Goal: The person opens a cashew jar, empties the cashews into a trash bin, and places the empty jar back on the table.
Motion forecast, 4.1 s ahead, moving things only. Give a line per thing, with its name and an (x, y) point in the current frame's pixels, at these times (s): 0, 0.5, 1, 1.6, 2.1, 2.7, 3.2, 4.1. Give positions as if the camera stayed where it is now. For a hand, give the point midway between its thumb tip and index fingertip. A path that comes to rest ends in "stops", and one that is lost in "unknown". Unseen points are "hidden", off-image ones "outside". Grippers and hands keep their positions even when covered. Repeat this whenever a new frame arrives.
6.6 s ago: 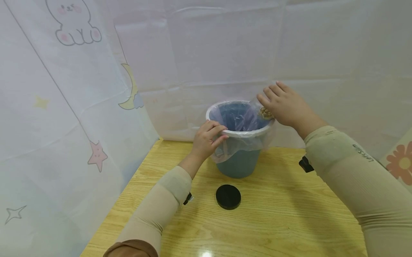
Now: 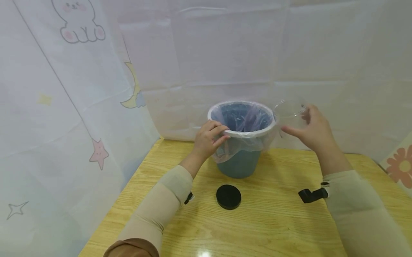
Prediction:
clear plastic jar: (291, 118) (296, 132) (296, 143) (290, 158) (282, 167) (273, 174) (267, 182) (265, 189)
right hand: (298, 114) (301, 134) (301, 144) (296, 156) (289, 163) (279, 173) (273, 181) (272, 189)

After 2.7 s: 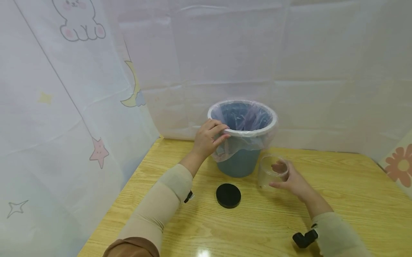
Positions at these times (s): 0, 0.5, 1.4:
clear plastic jar: (272, 173) (266, 181) (265, 188)
right hand: (278, 172) (273, 180) (272, 188)

